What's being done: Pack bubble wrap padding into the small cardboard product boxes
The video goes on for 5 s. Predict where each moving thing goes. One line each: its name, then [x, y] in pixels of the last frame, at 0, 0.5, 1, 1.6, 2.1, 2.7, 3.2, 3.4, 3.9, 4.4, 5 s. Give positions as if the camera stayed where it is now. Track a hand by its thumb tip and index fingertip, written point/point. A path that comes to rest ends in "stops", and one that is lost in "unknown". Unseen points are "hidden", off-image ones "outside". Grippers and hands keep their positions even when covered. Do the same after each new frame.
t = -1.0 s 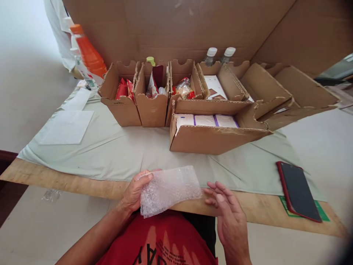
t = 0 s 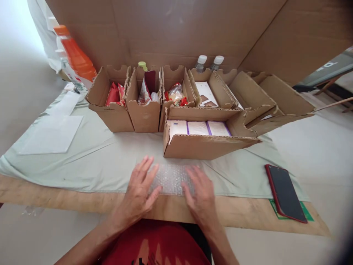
clear bubble wrap sheet: [170, 180] [173, 179] [173, 179] [181, 171] [177, 180] [177, 178] [173, 184] [175, 190] [208, 124] [211, 130] [209, 130]
left hand: [156, 182]/[158, 163] [160, 191]/[162, 174] [156, 184]/[165, 177] [147, 169]/[153, 168] [147, 185]/[158, 178] [153, 182]/[162, 175] [148, 174]/[148, 175] [148, 178]/[153, 166] unknown
right hand: [187, 182]/[185, 168] [198, 187]/[197, 174] [190, 185]/[185, 177] [213, 180]/[208, 178] [215, 192]/[202, 181] [214, 188]/[209, 182] [198, 189]/[198, 182] [209, 192]/[211, 174] [241, 123]/[237, 118] [243, 122]/[235, 124] [241, 124]/[240, 123]

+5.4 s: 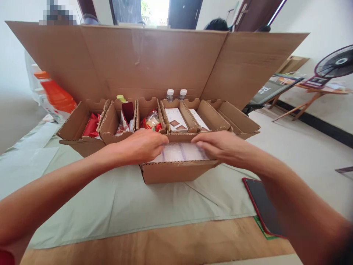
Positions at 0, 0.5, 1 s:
clear bubble wrap sheet: [180, 152] [174, 151] [166, 159]
left hand: [159, 147]/[162, 151] [159, 174]/[141, 149] [139, 188]/[115, 155]
right hand: [200, 144]/[196, 150] [197, 172]/[198, 166] [190, 185]/[193, 174]

